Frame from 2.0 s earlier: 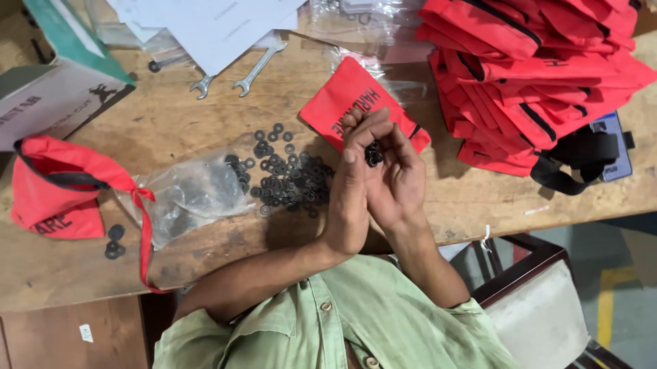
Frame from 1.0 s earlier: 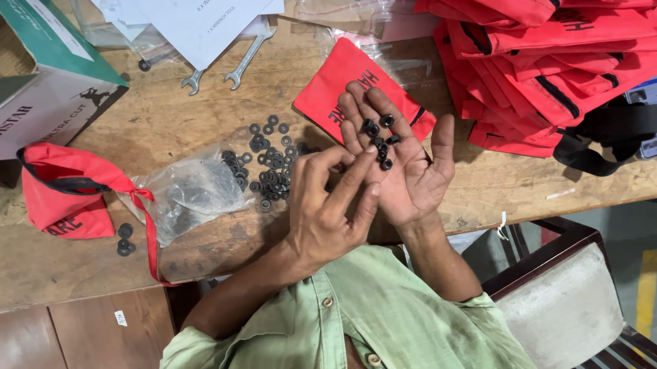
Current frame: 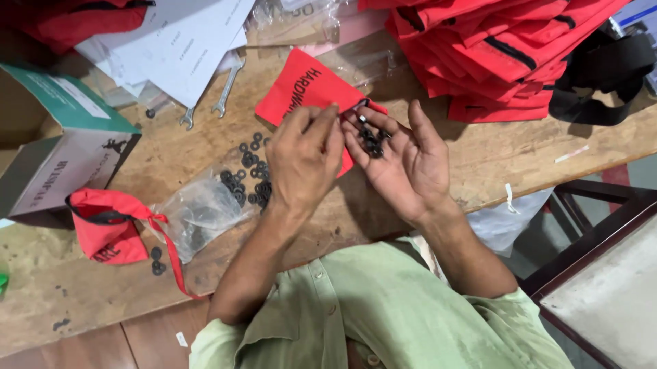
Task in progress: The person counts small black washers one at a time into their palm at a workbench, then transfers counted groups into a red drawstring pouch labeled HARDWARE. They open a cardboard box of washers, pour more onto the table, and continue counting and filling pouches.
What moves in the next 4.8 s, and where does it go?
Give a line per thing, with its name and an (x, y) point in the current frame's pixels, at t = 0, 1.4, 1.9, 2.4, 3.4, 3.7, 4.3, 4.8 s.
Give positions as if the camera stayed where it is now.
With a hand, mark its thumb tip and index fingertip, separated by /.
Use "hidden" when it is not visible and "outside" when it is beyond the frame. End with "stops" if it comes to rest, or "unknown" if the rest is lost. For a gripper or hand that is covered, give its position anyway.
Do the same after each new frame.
red HARDWARE zip pouch: (311, 99) (310, 107) (303, 112) (292, 106) (273, 129) (280, 126) (245, 132) outside
left hand: (334, 126)/(334, 105) (290, 109)/(293, 94) (301, 138)/(304, 126) (293, 166)/(288, 149) (308, 167)/(299, 137) (307, 170)/(294, 140) (254, 194)/(240, 150) (261, 201)/(260, 173)
right hand: (418, 103)/(361, 113) (375, 101)/(323, 104) (346, 142)/(335, 122) (322, 168)/(309, 153) (312, 161)/(307, 156) (337, 113)/(344, 112) (291, 111)/(256, 89) outside

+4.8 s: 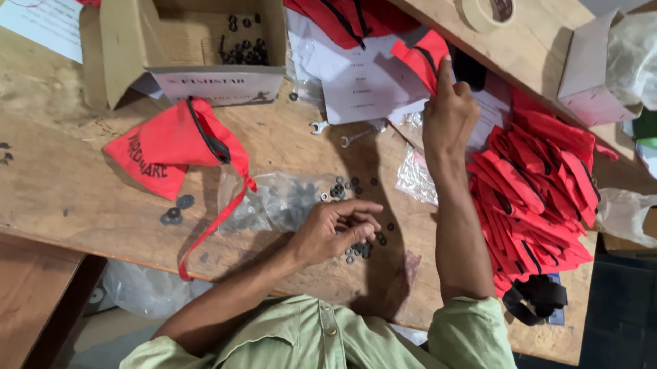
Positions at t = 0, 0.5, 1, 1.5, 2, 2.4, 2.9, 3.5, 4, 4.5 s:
red HARDWARE zip pouch: (426, 59) (344, 13) (355, 25) hidden hidden hidden hidden hidden hidden hidden
left hand: (369, 229)/(378, 208) (364, 235)/(374, 218) (374, 237)/(382, 220) (316, 230)/(329, 213) (318, 216)/(328, 201) (322, 215)/(333, 203) (323, 211)/(332, 198) (325, 210)/(334, 199) (336, 210)/(341, 199) (348, 211)/(362, 209)
right hand: (439, 97)/(448, 55) (376, 57)/(374, 12) (377, 148)/(363, 135) (386, 183)/(374, 171) (371, 181)/(359, 170) (371, 189)/(366, 178) (374, 189)/(365, 176) (382, 202)/(378, 194) (370, 192)/(362, 177) (372, 218)/(371, 208)

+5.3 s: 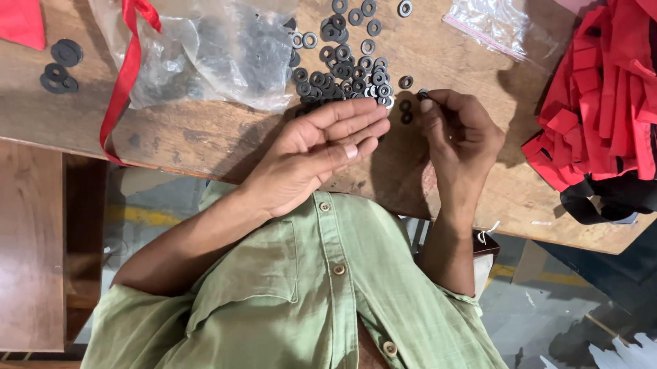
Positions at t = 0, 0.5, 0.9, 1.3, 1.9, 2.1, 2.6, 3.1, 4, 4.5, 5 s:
handful of black washers: (356, 150) (354, 149) (357, 144) (348, 139) (347, 130) (348, 132) (354, 141) (350, 141) (336, 144) (341, 139) (322, 130)
left hand: (348, 141)/(375, 102) (330, 115)/(374, 102) (328, 111)/(378, 104) (319, 111)/(368, 97) (313, 102)/(362, 90) (313, 102)/(363, 91) (321, 112)/(369, 104) (313, 107)/(370, 103) (316, 120)/(360, 104) (304, 103)/(365, 106) (327, 131)/(348, 98)
right hand: (429, 104)/(433, 97) (400, 145)/(400, 136) (396, 142)/(396, 126) (427, 134)/(431, 121) (415, 131)/(423, 117) (409, 118)/(419, 104) (386, 141)/(396, 134) (410, 97)/(416, 89) (409, 100)/(417, 91) (379, 130)/(380, 119) (415, 133)/(418, 124)

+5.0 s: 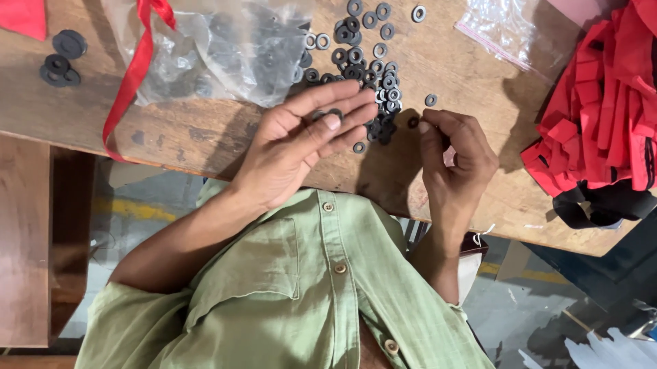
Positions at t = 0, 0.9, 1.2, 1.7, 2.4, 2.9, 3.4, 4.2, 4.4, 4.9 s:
handful of black washers: (328, 117) (329, 110) (326, 117) (327, 115) (359, 116) (354, 110) (344, 99) (345, 103) (345, 104) (351, 111)
left hand: (334, 118)/(356, 85) (321, 104)/(342, 79) (316, 101)/(343, 79) (313, 98)/(343, 76) (296, 77)/(376, 75) (284, 71)/(367, 69) (269, 61)/(355, 53) (276, 68)/(354, 64) (278, 69)/(354, 65) (285, 74)/(361, 69)
right hand: (423, 125)/(427, 115) (431, 101)/(434, 87) (398, 113)/(401, 95) (399, 123)/(403, 106) (376, 143)/(376, 128) (423, 135)/(427, 122) (394, 144)/(406, 127) (434, 139)/(440, 129) (418, 140)/(423, 126) (415, 132)/(421, 122)

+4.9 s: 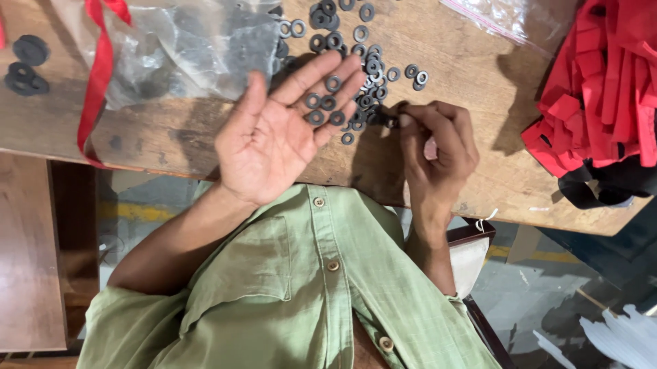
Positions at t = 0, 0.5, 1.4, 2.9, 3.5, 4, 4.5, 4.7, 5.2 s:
handful of black washers: (326, 105) (336, 115) (331, 107) (337, 110) (326, 97) (331, 100) stops
left hand: (251, 70)/(336, 59) (261, 77)/(348, 67) (246, 70)/(338, 56) (255, 75)/(347, 67) (233, 58)/(333, 38) (242, 68)/(339, 55) (238, 67)/(335, 48) (236, 66)/(334, 47) (232, 63)/(338, 44)
right hand: (401, 122)/(407, 111) (356, 156)/(358, 145) (356, 156)/(361, 140) (401, 133)/(406, 142) (353, 147)/(358, 127) (365, 132)/(365, 130) (364, 125)/(354, 127) (371, 128)/(356, 125) (345, 155)/(353, 136)

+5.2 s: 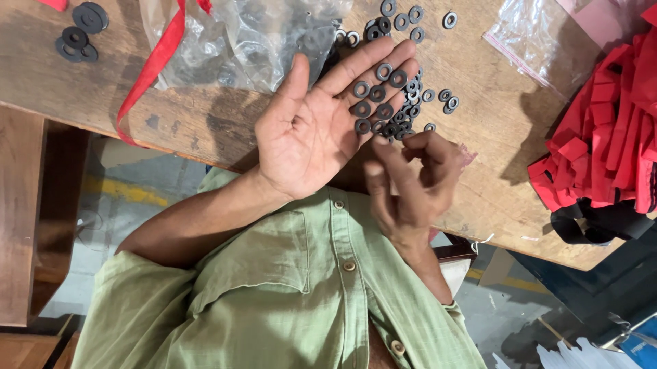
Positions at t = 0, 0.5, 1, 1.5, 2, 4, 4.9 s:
handful of black washers: (377, 100) (380, 101) (381, 106) (395, 113) (419, 123) (345, 134) (418, 155)
left hand: (291, 53)/(387, 50) (296, 56)/(390, 53) (302, 62)/(394, 59) (319, 63)/(408, 65) (347, 75)/(437, 67) (354, 77)/(361, 109) (428, 100)/(437, 124)
right hand: (374, 157)/(385, 139) (370, 147)/(394, 118) (365, 141)/(392, 105) (489, 149)/(495, 101) (491, 133)/(460, 82) outside (497, 219)/(519, 200)

